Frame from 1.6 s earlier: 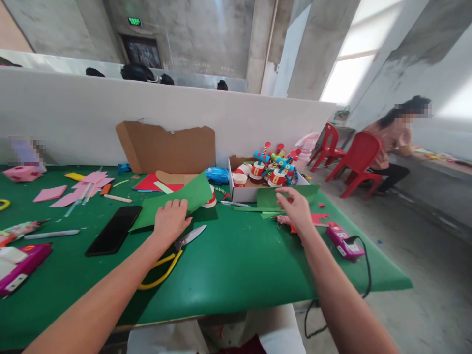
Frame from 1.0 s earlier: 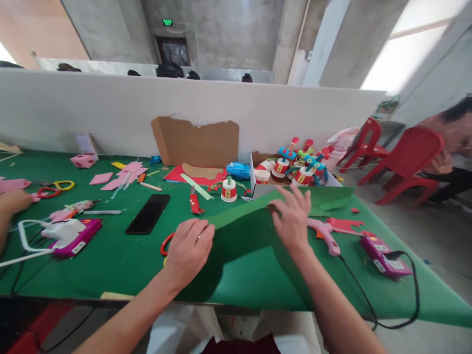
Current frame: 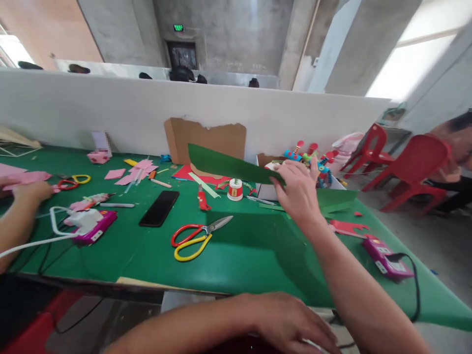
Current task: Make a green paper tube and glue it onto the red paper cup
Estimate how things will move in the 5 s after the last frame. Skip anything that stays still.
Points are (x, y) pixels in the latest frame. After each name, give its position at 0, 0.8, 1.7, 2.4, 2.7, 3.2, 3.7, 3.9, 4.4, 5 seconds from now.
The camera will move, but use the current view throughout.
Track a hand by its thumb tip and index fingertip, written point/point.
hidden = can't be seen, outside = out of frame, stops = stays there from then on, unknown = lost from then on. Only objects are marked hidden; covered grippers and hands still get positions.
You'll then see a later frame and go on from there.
green paper sheet: (235, 167) (232, 241) (237, 242) (234, 246) (234, 246) (235, 246) (235, 246) (238, 246) (242, 241) (237, 247)
red and yellow scissors: (201, 235) (192, 214) stops
left hand: (314, 346)/(324, 339) (179, 220)/(187, 212) (196, 253)/(200, 255) (194, 235)/(190, 245) (195, 235)/(190, 240) (196, 233)/(191, 238) (197, 233)/(191, 235) (196, 232)/(201, 218) stops
right hand: (277, 178)/(273, 176) (261, 248)/(257, 257) (278, 258)/(274, 258) (279, 242)/(278, 248) (276, 240)/(277, 244) (275, 238)/(278, 244) (274, 239)/(278, 242) (277, 238)/(284, 235) (212, 283)/(212, 247) (224, 268)/(228, 240)

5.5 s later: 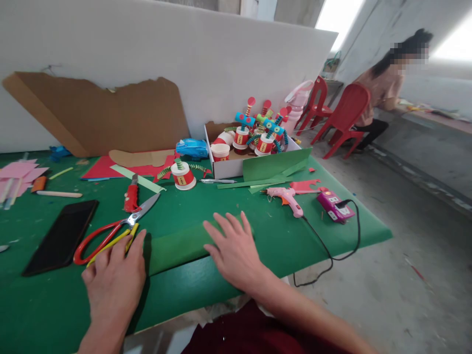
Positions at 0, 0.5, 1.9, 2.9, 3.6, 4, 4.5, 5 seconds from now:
left hand: (137, 252)/(140, 232) (138, 252)/(144, 232) (142, 247)/(164, 225) (223, 258)/(210, 224) (196, 266)/(179, 232) (164, 272)/(147, 242) (214, 260)/(198, 226) (206, 269)/(189, 234)
right hand: (210, 244)/(209, 224) (247, 228)/(248, 215) (235, 243)/(208, 251) (198, 247)/(184, 230) (188, 251)/(186, 227) (186, 252)/(185, 227) (192, 250)/(181, 231) (222, 235)/(217, 215)

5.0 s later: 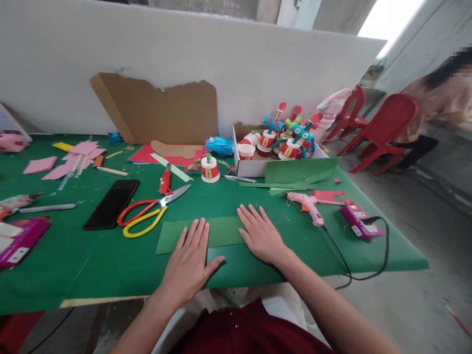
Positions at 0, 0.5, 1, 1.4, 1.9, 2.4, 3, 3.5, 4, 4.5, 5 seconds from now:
green paper sheet: (215, 232) (216, 232) (216, 232) (216, 232) (218, 230) (226, 229) (220, 228) (214, 230) (237, 225) (237, 220) (238, 221)
red utility knife: (165, 181) (165, 181) (165, 181) (165, 181) (165, 181) (165, 181) (165, 181) (165, 181) (167, 174) (160, 189) (168, 202)
left hand: (221, 257)/(210, 222) (204, 247)/(210, 222) (214, 252)/(208, 222) (185, 249)/(182, 224) (212, 221)/(213, 204) (221, 217)/(220, 199) (179, 228)/(181, 210) (173, 226)/(173, 224) (172, 177)/(164, 175) (149, 198)/(155, 190) (160, 206)/(166, 197)
right hand: (238, 229)/(236, 210) (230, 237)/(234, 213) (228, 241)/(235, 215) (242, 228)/(250, 207) (226, 218)/(223, 198) (256, 212)/(251, 191) (258, 210)/(253, 191) (227, 228)/(215, 214) (208, 217)/(199, 206) stops

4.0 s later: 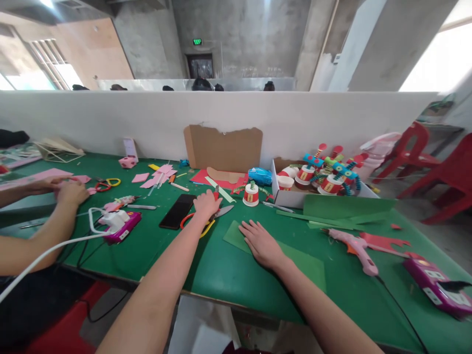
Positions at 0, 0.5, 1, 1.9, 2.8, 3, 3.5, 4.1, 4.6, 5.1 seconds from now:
red utility knife: (216, 196) (210, 207) (213, 219) (210, 239) (215, 242) (211, 243) (211, 240) (217, 241) (223, 244) (228, 250)
left hand: (219, 199)/(213, 197) (202, 213)/(205, 208) (208, 222)/(212, 215) (203, 239)/(212, 235) (204, 244)/(214, 238) (201, 245)/(212, 238) (201, 242)/(212, 235) (207, 242)/(216, 237) (213, 245)/(223, 240) (218, 249)/(228, 244)
right hand: (245, 239)/(238, 228) (245, 236)/(238, 226) (245, 236)/(239, 225) (246, 239)/(238, 231) (246, 239)/(237, 231) (246, 239)/(238, 230) (252, 239)/(243, 228) (259, 242)/(249, 233) (259, 242)/(249, 233) unknown

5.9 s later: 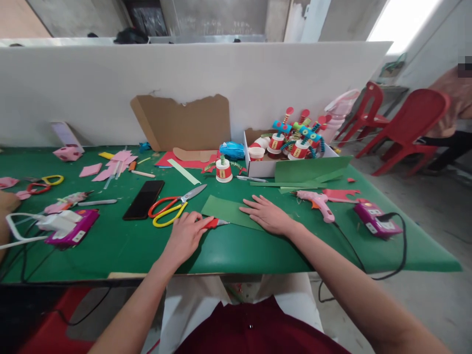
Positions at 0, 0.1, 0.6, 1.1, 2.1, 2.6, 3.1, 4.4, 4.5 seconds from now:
green paper sheet: (246, 214) (247, 214) (244, 215) (243, 214) (233, 213) (233, 213) hidden (231, 213) (231, 213)
red utility knife: (212, 223) (215, 224) (222, 226) (226, 230) (211, 225) (217, 228) (225, 227) (237, 239) (234, 237)
left hand: (203, 226)/(213, 218) (205, 227)/(215, 219) (211, 230)/(221, 222) (217, 232)/(226, 225) (202, 228)/(211, 220) (208, 229)/(217, 222) (212, 230)/(223, 223) (225, 239)/(236, 232) (222, 238)/(233, 231)

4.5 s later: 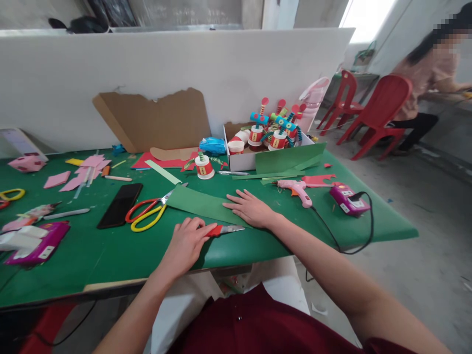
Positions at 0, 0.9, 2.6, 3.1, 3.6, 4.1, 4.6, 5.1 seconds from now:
red utility knife: (217, 231) (228, 228) (219, 181) stops
black smartphone: (121, 205) (121, 205) (127, 195) (138, 182) (133, 185) (130, 187) (138, 183) (140, 184)
left hand: (206, 234)/(217, 225) (219, 234)/(230, 224) (141, 195)/(125, 189) (148, 183)/(134, 175) (130, 188)/(136, 192) (186, 179)/(181, 184) (145, 176)/(139, 171) (149, 183)/(135, 178)

